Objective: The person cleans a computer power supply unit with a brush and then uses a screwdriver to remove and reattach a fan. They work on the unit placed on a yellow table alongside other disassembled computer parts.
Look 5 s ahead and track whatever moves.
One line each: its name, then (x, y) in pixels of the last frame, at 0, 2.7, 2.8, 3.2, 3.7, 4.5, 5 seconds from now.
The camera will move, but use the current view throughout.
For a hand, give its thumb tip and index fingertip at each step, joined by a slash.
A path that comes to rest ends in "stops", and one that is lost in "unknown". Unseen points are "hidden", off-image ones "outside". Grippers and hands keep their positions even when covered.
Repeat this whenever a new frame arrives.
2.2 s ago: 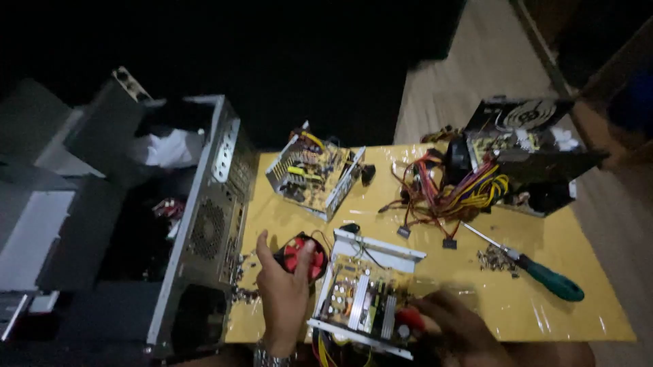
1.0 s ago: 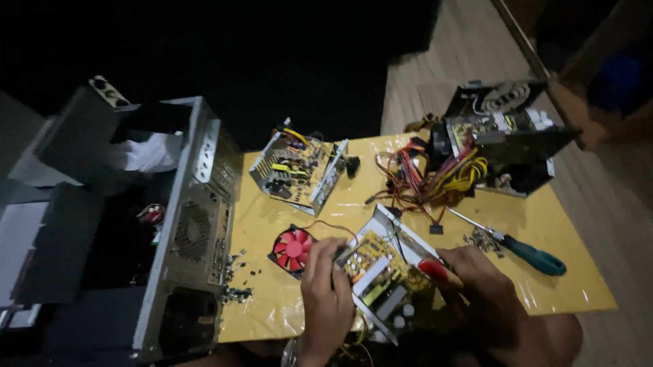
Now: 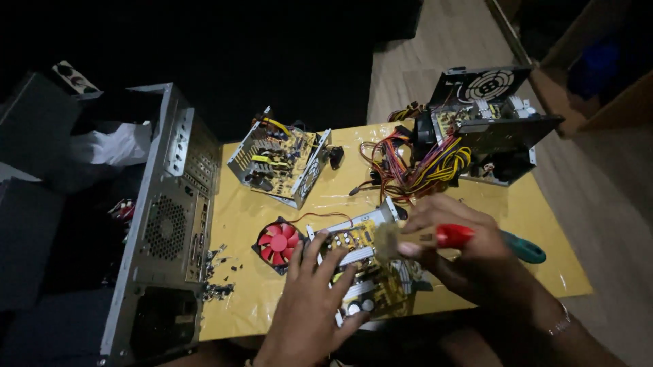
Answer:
paintbrush with red-tipped handle: (420, 239) (411, 337) (401, 332) (402, 323) (392, 316) (405, 332) (406, 317)
left hand: (365, 316)/(358, 265) (344, 323)/(345, 251) (343, 321)/(345, 249) (343, 324)/(346, 251) (351, 325)/(345, 250) (346, 324)/(346, 251) (342, 328)/(345, 255)
right hand: (405, 256)/(405, 238) (402, 308)/(386, 299) (391, 328)/(387, 322) (398, 337)/(390, 309) (379, 316)/(385, 306) (409, 319)/(389, 318) (397, 308)/(407, 310)

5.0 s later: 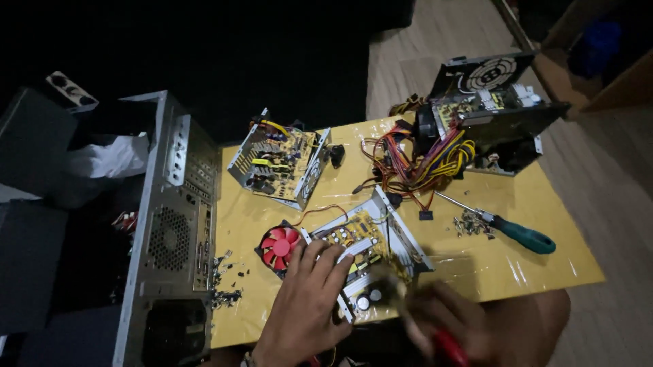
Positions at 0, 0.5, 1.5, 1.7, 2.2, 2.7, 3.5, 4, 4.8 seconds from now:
open power supply unit with silver heatsinks: (364, 258) (357, 258) (356, 274) stops
paintbrush with red-tipped handle: (416, 318) (385, 292) (379, 280) (376, 283) (376, 288) (379, 290) (379, 282) (395, 289) (394, 328)
left hand: (353, 331)/(352, 258) (373, 327)/(336, 252) (335, 313)/(334, 252) (334, 314)/(332, 253) (333, 312)/(330, 253) stops
right hand: (407, 310)/(417, 312) (384, 318)/(361, 281) (376, 296)/(370, 289) (374, 302)/(366, 287) (383, 306)/(365, 287) (382, 309)/(365, 286) (369, 310)/(359, 303) (385, 324)/(380, 299) outside/(374, 310)

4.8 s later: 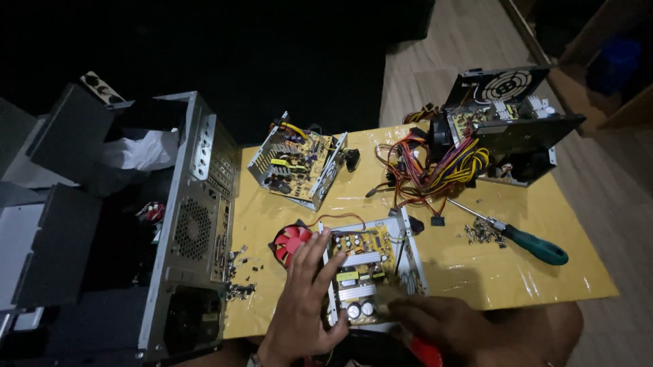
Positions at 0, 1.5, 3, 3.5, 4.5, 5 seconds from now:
paintbrush with red-tipped handle: (406, 324) (363, 227) (378, 236) (370, 233) (357, 217) (378, 228)
right hand: outside/(386, 307) (354, 234)/(378, 241) (369, 251)/(383, 247) (362, 247)/(373, 244) (346, 231)/(370, 233) (365, 237)/(388, 241)

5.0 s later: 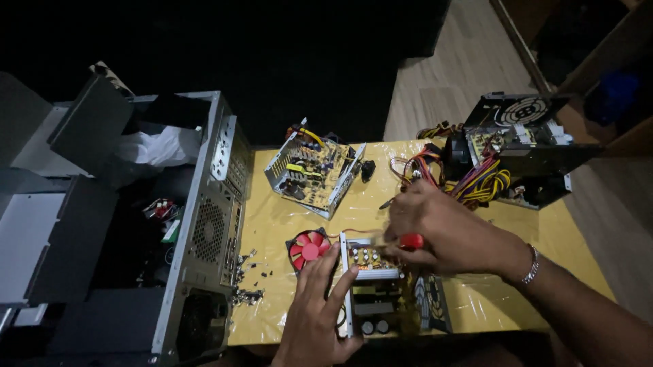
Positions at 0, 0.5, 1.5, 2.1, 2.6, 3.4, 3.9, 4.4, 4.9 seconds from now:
paintbrush with red-tipped handle: (398, 245) (396, 255) (379, 257) (379, 255) (404, 236) (397, 242) (412, 257) (459, 293) (430, 290)
left hand: (363, 333)/(356, 266) (359, 329)/(357, 268) (362, 328)/(358, 268) (356, 329)/(357, 269) (359, 324)/(356, 268) (370, 336)/(359, 270) (390, 333)/(354, 268) (401, 326)/(369, 308) (381, 332)/(364, 303)
right hand: (385, 253)/(407, 258) (389, 276)/(396, 267) (366, 269)/(392, 270) (371, 259)/(393, 268) (392, 250)/(416, 260) (383, 243)/(410, 259) (390, 256)/(413, 270) (429, 313)/(444, 274) (412, 294)/(410, 286)

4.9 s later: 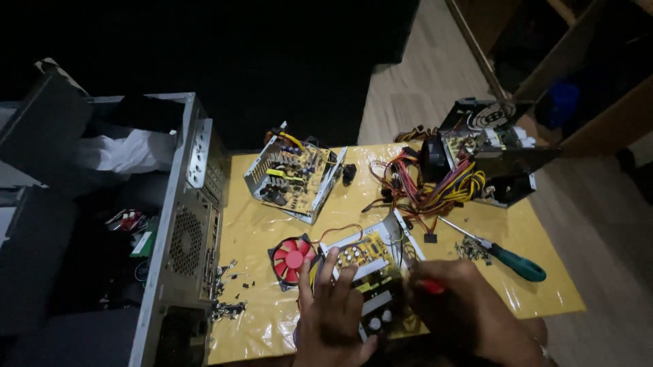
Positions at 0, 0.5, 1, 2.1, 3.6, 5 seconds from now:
open power supply unit with silver heatsinks: (371, 277) (373, 276) (378, 276) (378, 277) (359, 289) (369, 301)
red fan with black frame: (294, 260) (294, 260) (294, 260) (294, 260) (294, 260) (299, 246)
paintbrush with red-tipped handle: (420, 286) (422, 297) (430, 313) (432, 298) (447, 307) (420, 276)
left hand: (373, 332)/(356, 304) (391, 323)/(358, 296) (389, 324)/(362, 299) (373, 333)/(347, 264) (320, 323)/(315, 278) (286, 241)/(279, 246)
right hand: (403, 292)/(400, 284) (406, 315)/(407, 301) (413, 319)/(416, 276) (407, 305)/(417, 301) (462, 345)/(455, 348) (422, 298)/(419, 272)

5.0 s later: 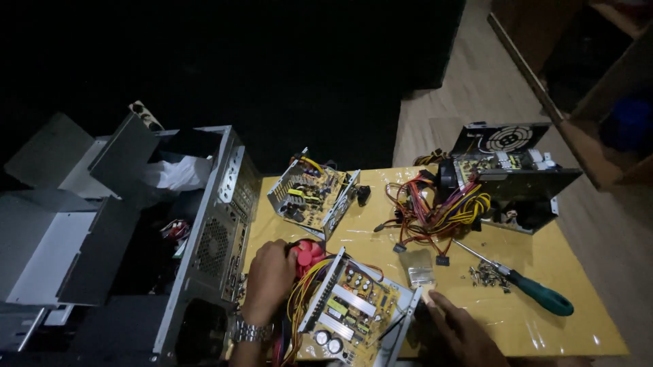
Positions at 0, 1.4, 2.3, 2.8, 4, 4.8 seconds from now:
red fan with black frame: (305, 257) (316, 247) (364, 295) (379, 321) (346, 304) (330, 302)
left hand: (296, 252)/(291, 256) (314, 263)/(312, 245) (361, 325)/(361, 298) (364, 339)/(369, 330) (330, 337)/(337, 332) (314, 342)/(320, 327)
right hand: (429, 320)/(427, 293) (423, 346)/(430, 304) (441, 342)/(443, 317) (422, 353)/(426, 324) (413, 317)/(410, 295) (398, 309)/(405, 316)

